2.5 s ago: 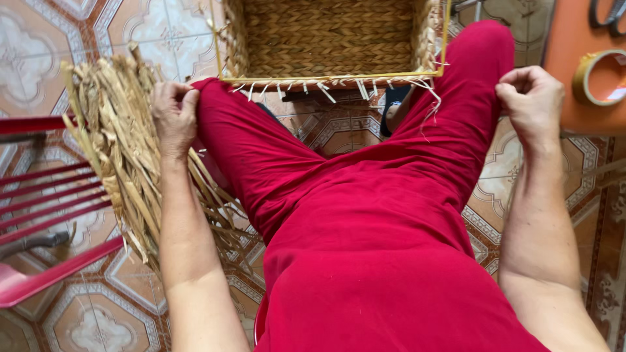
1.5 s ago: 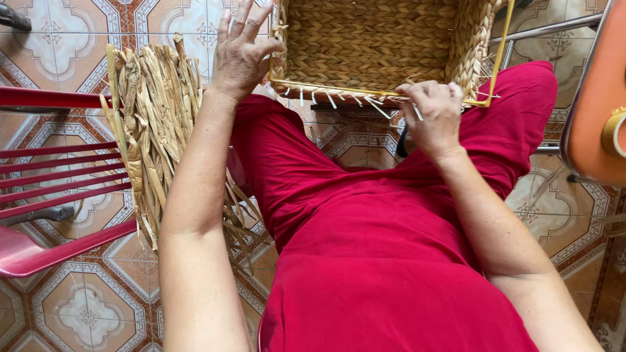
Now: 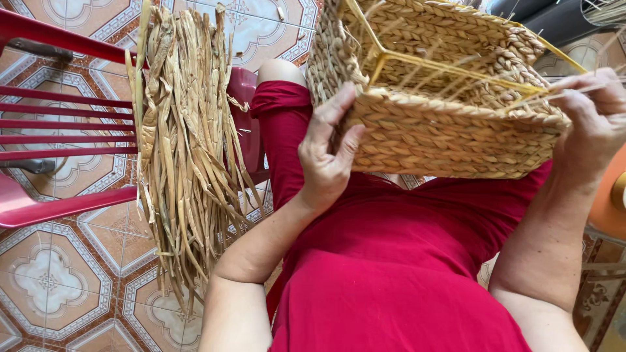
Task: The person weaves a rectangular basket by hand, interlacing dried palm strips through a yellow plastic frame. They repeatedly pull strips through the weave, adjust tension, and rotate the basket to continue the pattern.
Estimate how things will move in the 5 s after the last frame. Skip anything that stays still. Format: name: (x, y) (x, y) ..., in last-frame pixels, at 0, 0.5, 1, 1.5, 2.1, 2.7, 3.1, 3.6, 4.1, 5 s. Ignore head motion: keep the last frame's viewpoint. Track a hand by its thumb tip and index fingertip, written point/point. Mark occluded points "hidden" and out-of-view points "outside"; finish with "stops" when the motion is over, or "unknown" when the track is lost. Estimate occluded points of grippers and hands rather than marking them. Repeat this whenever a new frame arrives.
woven rectangular basket with yellow frame: (445, 93) (457, 98) (455, 87) (432, 71) (420, 82) (477, 118) (460, 110) (468, 114) (454, 107) (456, 112)
left hand: (364, 127)/(352, 93) (402, 189)/(402, 176) (341, 101)/(333, 81) (286, 33)/(280, 13) (473, 45)/(431, 68) outside (350, 7)/outside (411, 150)/(398, 140) (427, 141)/(428, 133) (126, 76)/(131, 84)
right hand: (567, 98)/(566, 102) outside/(614, 140) outside/(580, 117) (430, 86)/(459, 61) (578, 111)/(610, 84) (610, 178)/(582, 129) (574, 178)/(548, 136) (567, 191)/(551, 143) (569, 187)/(541, 139) (580, 197)/(564, 158)

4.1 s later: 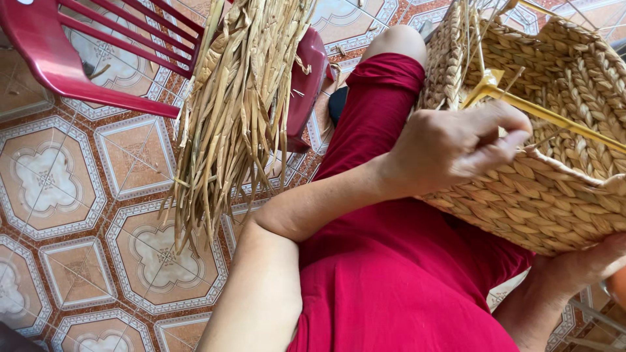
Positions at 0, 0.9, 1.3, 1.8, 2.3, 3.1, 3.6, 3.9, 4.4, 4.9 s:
woven rectangular basket with yellow frame: (533, 127) (535, 131) (535, 131) (535, 131) (550, 136) (547, 132) (544, 131) (546, 133) (555, 129) (548, 131)
dried palm strip: hidden (214, 7) (535, 187) (547, 266) (612, 215) (541, 147) (540, 154) (516, 164) (464, 259) (427, 252)
left hand: (521, 137)/(520, 131) outside/(211, 6) (391, 191)/(392, 177) (458, 243)/(475, 224) (489, 145)/(512, 119) (481, 137)/(469, 136) (412, 137)/(406, 137) (437, 138)/(469, 98) (442, 170)/(462, 169) (451, 123)/(479, 111)
right hand: outside/(606, 190) outside (500, 248)/(490, 187) outside outside (537, 143)/(555, 148) (535, 161)/(555, 150) (500, 185)/(517, 166) (518, 164)/(522, 137) (491, 133)/(501, 126)

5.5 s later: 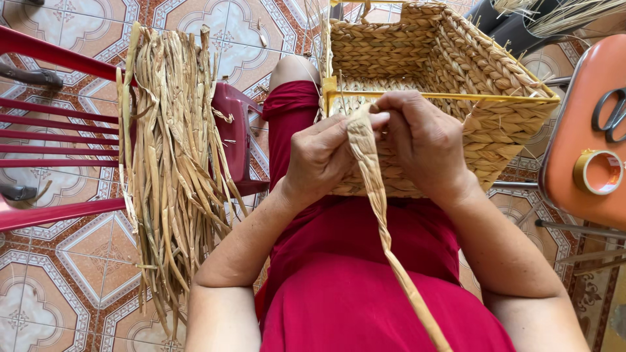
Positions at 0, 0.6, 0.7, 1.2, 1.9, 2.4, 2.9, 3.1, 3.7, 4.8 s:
dried palm strip: (383, 225) (299, 125) (307, 133) (320, 132) (322, 149) (346, 149) (337, 154) (327, 161) (304, 175) (304, 175)
left hand: (369, 135)/(378, 115) (328, 136)/(308, 104) (323, 139)/(306, 127) (336, 151)/(316, 119) (323, 116)/(329, 97) (361, 121)/(354, 107) (349, 128)/(340, 114) (339, 131)/(334, 127) (278, 150)/(285, 145) (254, 196)/(263, 192)
right hand: (391, 108)/(387, 102) (382, 118)/(384, 111) (385, 117)/(387, 112) (379, 105)/(387, 103) (361, 119)/(361, 109) (382, 109)/(381, 101) (367, 128)/(365, 108) (368, 113)/(375, 113) (479, 112)/(474, 114) (407, 176)/(421, 138)

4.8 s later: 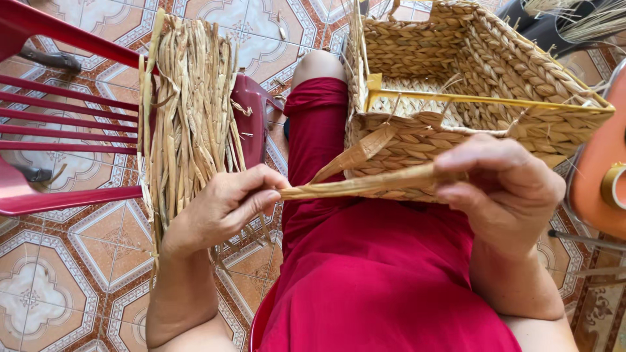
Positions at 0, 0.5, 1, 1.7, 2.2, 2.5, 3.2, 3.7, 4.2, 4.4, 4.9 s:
dried palm strip: (331, 168) (331, 168) (331, 168) (365, 160) (366, 159) (367, 158) hidden hidden (250, 129) (219, 102) (352, 62)
dried palm strip: (381, 182) (392, 132) (208, 144) (221, 132) (217, 130) (241, 154) (239, 140) (236, 143) (235, 154) (223, 166) (239, 170)
left hand: (274, 192)/(283, 188) (193, 143)/(176, 111) (380, 166)/(394, 137) (380, 133)/(385, 110) (388, 126)/(383, 116) (371, 142)/(366, 125) (376, 155)/(363, 137) (378, 148)/(380, 119) (368, 126)/(364, 115) (350, 119)/(342, 106) (378, 141)/(370, 133)
right hand: (436, 181)/(455, 143) (580, 136)/(593, 137) (400, 164)/(403, 156) (409, 143)/(421, 142) (399, 155)/(401, 150) (394, 110)/(400, 111) (389, 106)/(401, 105) (391, 112)/(404, 112) (394, 129)/(400, 110) (372, 124)/(375, 110) (390, 116)/(397, 106)

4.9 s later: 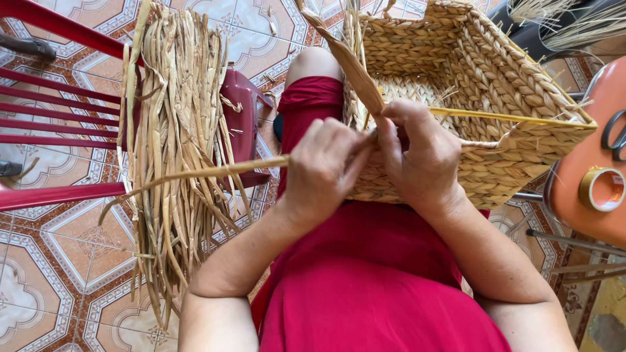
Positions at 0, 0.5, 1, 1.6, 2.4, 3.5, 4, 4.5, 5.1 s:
dried palm strip: (347, 61) (366, 50) (367, 55) (525, 67) (500, 119) (231, 103) (271, 69) (271, 69) (295, 109)
dried palm strip: (235, 168) (230, 166) (244, 199) (252, 215) (252, 215) (252, 215) (252, 215) (253, 199) (259, 197)
left hand: (372, 141)/(365, 133) (368, 98)/(373, 83) (351, 114)/(360, 105) (362, 104)/(367, 101) (324, 98)/(319, 106) (150, 95)/(120, 68) (299, 128)/(291, 115) (358, 137)/(349, 124) (356, 144)/(347, 126)
right hand: (384, 117)/(392, 107) (388, 125)/(385, 112) (390, 139)/(377, 107) (415, 114)/(434, 81) (484, 98)/(492, 85) (440, 134)/(450, 127) (393, 126)/(393, 125) (377, 116)/(382, 104) (374, 122)/(381, 109)

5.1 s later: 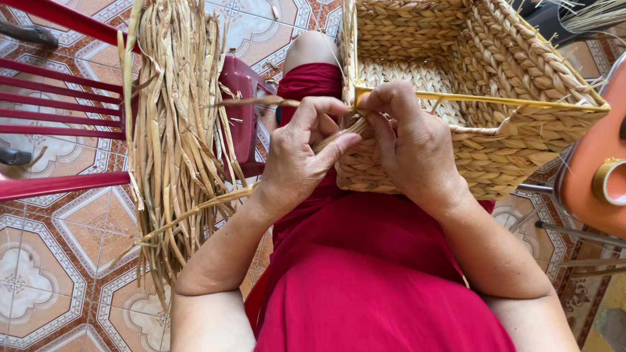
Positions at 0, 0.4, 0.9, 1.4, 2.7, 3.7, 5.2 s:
woven rectangular basket with yellow frame: (455, 98) (458, 96) (454, 93) (454, 91) (450, 97) (454, 102) (490, 87)
dried palm strip: (279, 101) (280, 82) (275, 77) (267, 47) (259, 127) (282, 127) outside
dried palm strip: (245, 192) (231, 184) (236, 175) (231, 179) (192, 167) (196, 179) (445, 140)
left hand: (353, 135)/(343, 116) (336, 93)/(338, 77) (337, 78)/(328, 104) (340, 91)/(339, 98) (350, 110)/(348, 108) (341, 110)/(344, 106) (256, 19)/(254, 14)
right hand: (371, 112)/(378, 99) (376, 105)/(377, 90) (372, 103)/(375, 88) (374, 102)/(378, 92) (458, 86)/(467, 74) (400, 140)/(386, 87) outside

